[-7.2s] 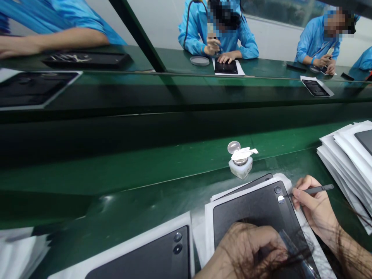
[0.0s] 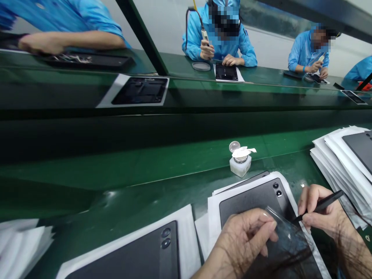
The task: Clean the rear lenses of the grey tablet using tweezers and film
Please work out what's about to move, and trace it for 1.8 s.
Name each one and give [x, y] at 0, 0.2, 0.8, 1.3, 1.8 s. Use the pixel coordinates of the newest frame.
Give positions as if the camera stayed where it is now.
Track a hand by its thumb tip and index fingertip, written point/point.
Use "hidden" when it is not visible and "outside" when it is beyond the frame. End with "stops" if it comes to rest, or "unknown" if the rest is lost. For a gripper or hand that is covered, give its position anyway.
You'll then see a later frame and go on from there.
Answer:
black tweezers: [321, 205] [325, 209] [302, 178] stops
left hand: [278, 224]/[272, 237] [276, 224]/[273, 238] [276, 231]/[279, 250] stops
right hand: [303, 223]/[311, 216] [303, 218]/[315, 212] [286, 176]/[296, 180] [284, 178]/[294, 181] [291, 177]/[298, 181]

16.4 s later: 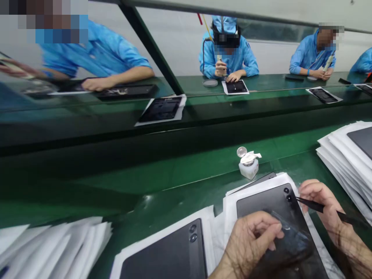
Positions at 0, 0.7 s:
black tweezers: [321, 208] [313, 209]
right hand: [321, 213]/[303, 200] [292, 220]/[299, 216]

